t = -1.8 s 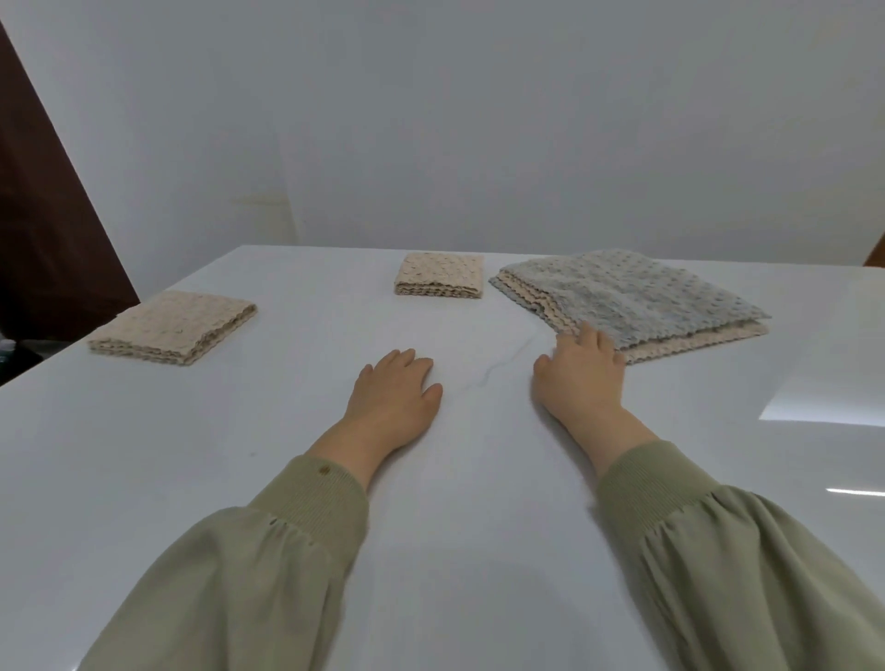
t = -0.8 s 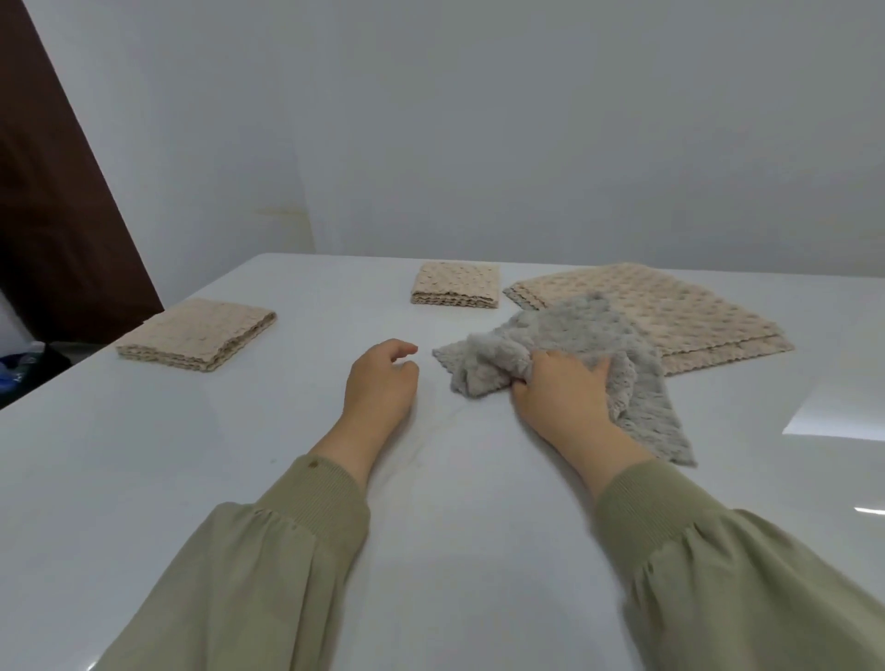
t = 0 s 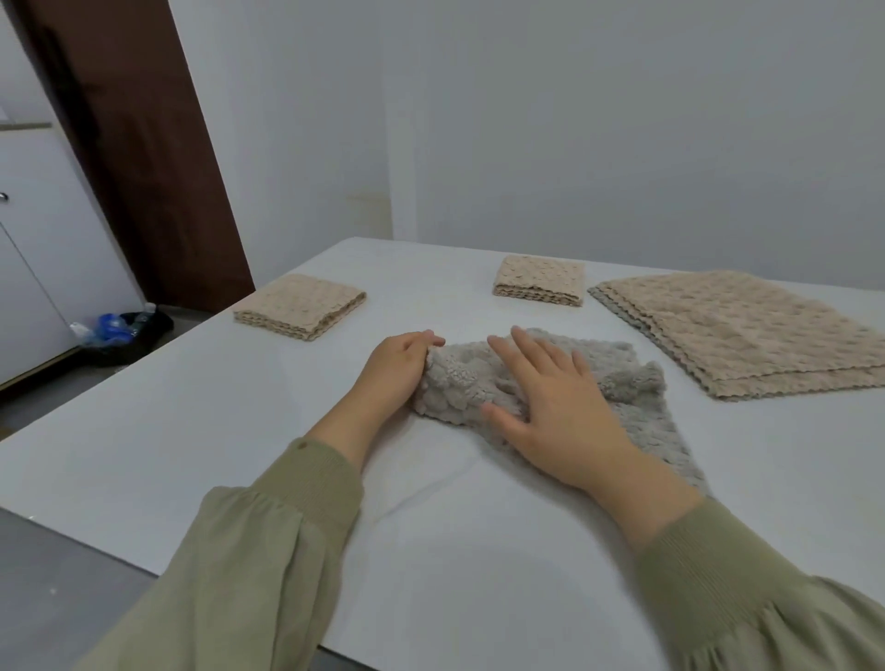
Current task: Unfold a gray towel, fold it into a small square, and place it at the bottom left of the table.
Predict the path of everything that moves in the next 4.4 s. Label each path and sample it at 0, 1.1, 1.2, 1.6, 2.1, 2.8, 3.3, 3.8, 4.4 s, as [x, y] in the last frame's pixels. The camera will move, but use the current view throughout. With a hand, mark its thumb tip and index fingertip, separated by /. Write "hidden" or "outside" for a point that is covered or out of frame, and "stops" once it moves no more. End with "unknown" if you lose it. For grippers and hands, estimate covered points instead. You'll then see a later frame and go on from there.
gray towel: [546, 394] [521, 392] [517, 393] [519, 393] [515, 395] [518, 395] [522, 391] stops
left hand: [427, 328]/[448, 341] [449, 331]/[435, 296] [469, 353]/[457, 321] [504, 386]/[486, 353] [519, 406]/[506, 354] [516, 407]/[504, 360] [497, 394]/[497, 365] [509, 451]/[505, 433] [504, 436]/[480, 455]
right hand: [480, 401]/[488, 334] [487, 391]/[483, 353] [498, 377]/[505, 358] [551, 368]/[558, 391] [565, 344]/[571, 356] [556, 349]/[561, 360] [525, 415]/[538, 385] [539, 416]/[545, 378] [542, 414]/[546, 388]

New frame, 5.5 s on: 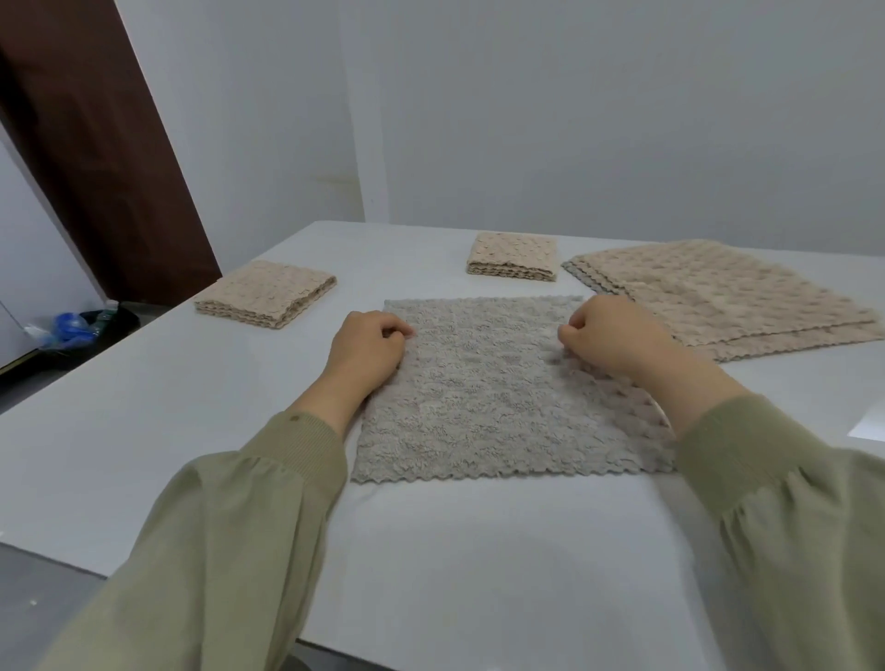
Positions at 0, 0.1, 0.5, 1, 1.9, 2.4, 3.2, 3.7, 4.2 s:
gray towel: [498, 387] [496, 389] [492, 396] [499, 397] [497, 395] [500, 392] [508, 352] [516, 363] [514, 367]
left hand: [393, 330]/[414, 331] [383, 317]/[407, 318] [375, 296]/[386, 289] [392, 316]/[410, 306] [394, 291]/[403, 286] [395, 293]/[408, 291] [397, 292]/[399, 291] [398, 346]/[408, 331] [400, 370]/[419, 358]
right hand: [570, 327]/[589, 346] [561, 310]/[579, 330] [572, 293]/[577, 285] [571, 319]/[574, 272] [542, 280]/[544, 307] [557, 292]/[553, 297] [633, 296]/[615, 283] [646, 346]/[627, 330] [649, 363]/[637, 360]

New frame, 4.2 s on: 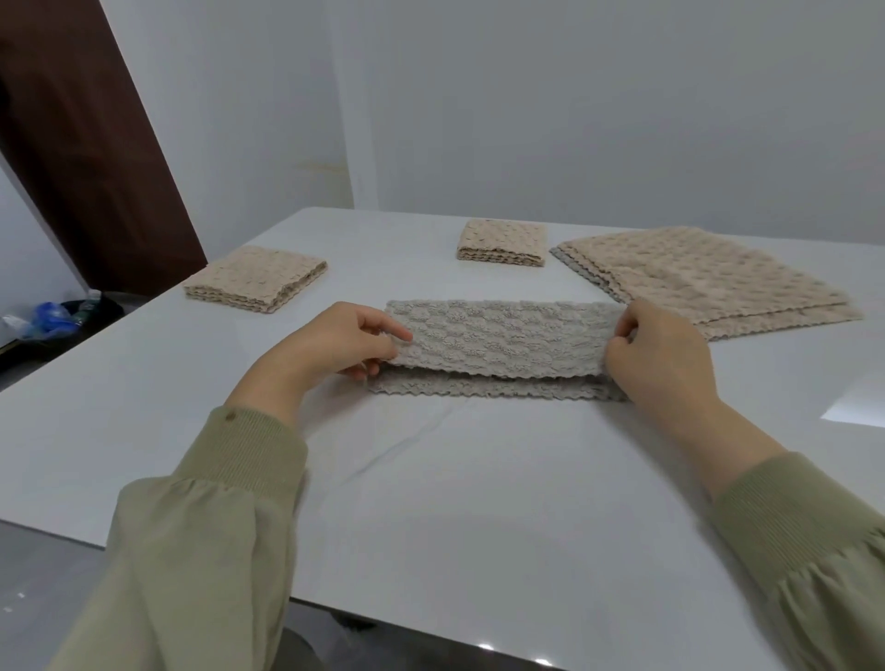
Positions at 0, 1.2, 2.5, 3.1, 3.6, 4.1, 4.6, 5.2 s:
left hand: [393, 351]/[411, 340] [390, 372]/[395, 366] [456, 323]/[449, 298] [457, 300]/[460, 276] [495, 328]/[498, 303] [429, 329]/[419, 300] [496, 344]/[482, 311] [497, 347]/[482, 311]
right hand: [633, 342]/[621, 340] [628, 357]/[624, 353] [524, 310]/[521, 293] [563, 294]/[578, 267] [508, 328]/[508, 302] [590, 332]/[594, 307] [610, 320]/[609, 317] [598, 320]/[604, 277]

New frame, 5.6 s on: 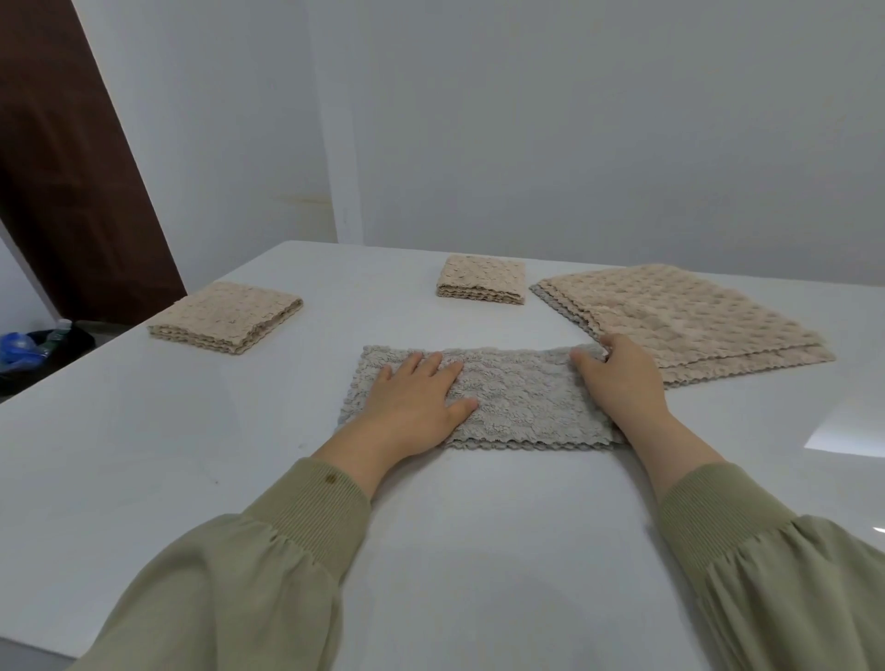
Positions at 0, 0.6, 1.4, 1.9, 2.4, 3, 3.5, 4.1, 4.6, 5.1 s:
gray towel: [492, 396] [490, 398] [478, 477] [469, 470] [477, 459] [488, 452] [488, 459] stops
left hand: [477, 394]/[461, 352] [442, 362]/[413, 335] [479, 389]/[483, 371] [473, 397]/[466, 351] [466, 391]/[458, 355] [490, 462]/[480, 404] [428, 353]/[413, 365] [442, 349]/[434, 331] [439, 352]/[439, 303] [443, 339]/[441, 337]
right hand: [574, 346]/[601, 333] [596, 369]/[580, 344] [528, 333]/[502, 334] [509, 377]/[514, 355] [529, 364]/[533, 339] [517, 455]/[516, 401] [533, 357]/[544, 364] [516, 361]/[535, 341] [524, 350]/[533, 328] [533, 349]/[531, 357]

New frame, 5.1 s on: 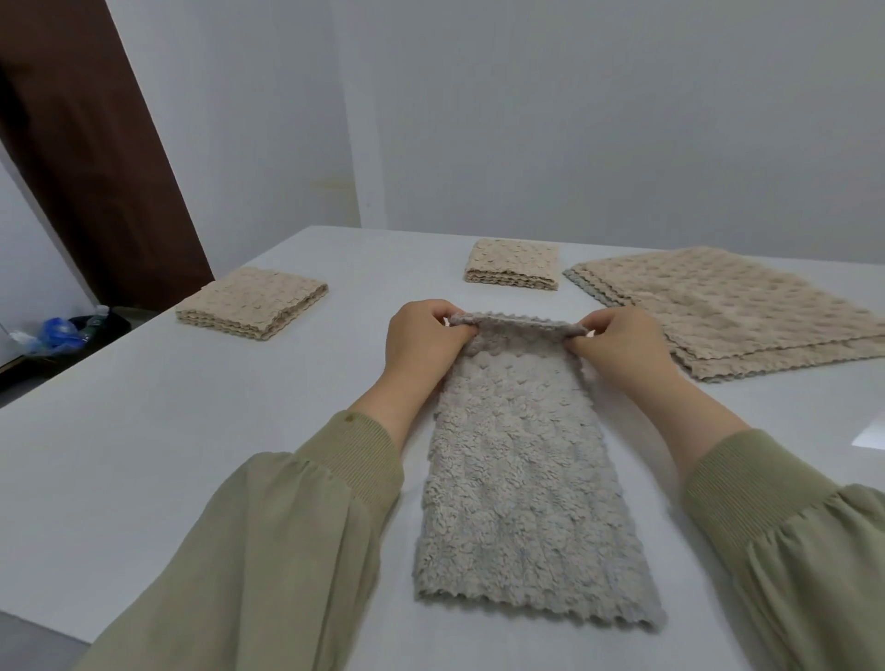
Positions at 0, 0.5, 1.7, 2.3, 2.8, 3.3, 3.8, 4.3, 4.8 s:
gray towel: [526, 457] [530, 362] [532, 367] [534, 369] [529, 371] [519, 373] [520, 377] [525, 377] [540, 374]
left hand: [473, 326]/[472, 324] [474, 301]/[488, 306] [480, 325]/[482, 297] [498, 362]/[497, 328] [501, 379]/[502, 331] [461, 310]/[461, 316] [464, 325]/[465, 307] [502, 350]/[508, 325] [527, 406]/[526, 359]
right hand: [571, 338]/[569, 346] [584, 303]/[570, 311] [597, 391]/[594, 388] [600, 403]/[585, 406] [575, 314]/[562, 314] [525, 345]/[525, 324] [528, 349]/[532, 320] [551, 349]/[551, 326] [554, 384]/[568, 342]

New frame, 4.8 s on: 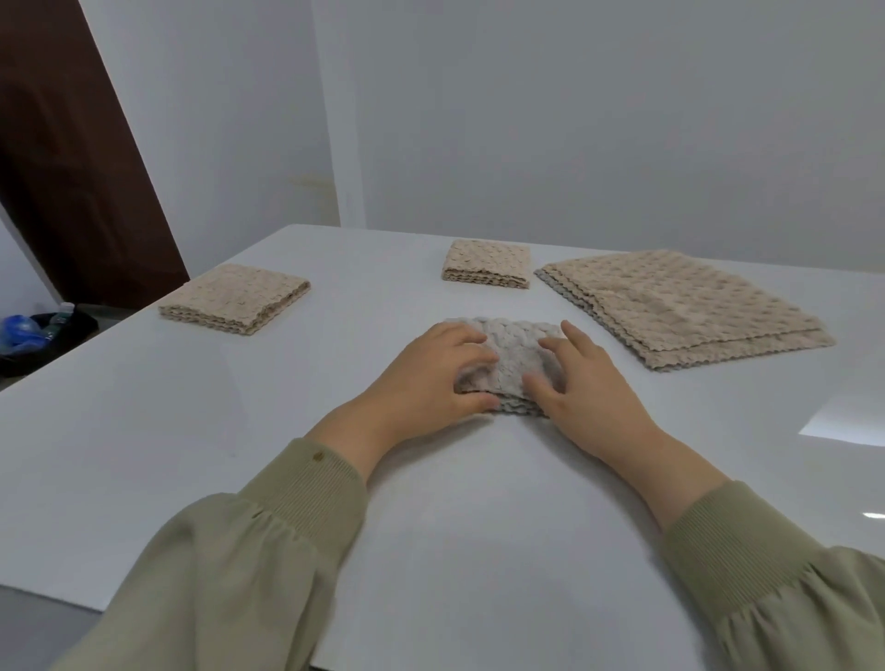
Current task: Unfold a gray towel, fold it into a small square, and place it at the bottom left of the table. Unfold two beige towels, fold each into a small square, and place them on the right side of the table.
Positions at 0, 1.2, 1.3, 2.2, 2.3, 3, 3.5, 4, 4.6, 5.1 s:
gray towel: [512, 365] [413, 441] [428, 438] [400, 431] stops
beige towel: [676, 300] [676, 300] [676, 300] [676, 300] [676, 300] [676, 300] [706, 300] [729, 302] [795, 311] [878, 354]
left hand: [498, 392]/[498, 350] [404, 376]/[418, 351] [421, 399]/[423, 364] [588, 373]/[575, 331] [609, 367]/[591, 327] [691, 316]/[666, 303] [717, 337]/[709, 344] [720, 323]/[712, 323] [843, 306]/[831, 301] [696, 362]/[678, 342]
right hand: [523, 372]/[536, 335] [442, 416]/[454, 378] [443, 429]/[458, 380] [640, 371]/[640, 348] [663, 361]/[662, 334] [734, 308]/[729, 304] [789, 346]/[778, 331] [811, 354]/[811, 312] outside outside

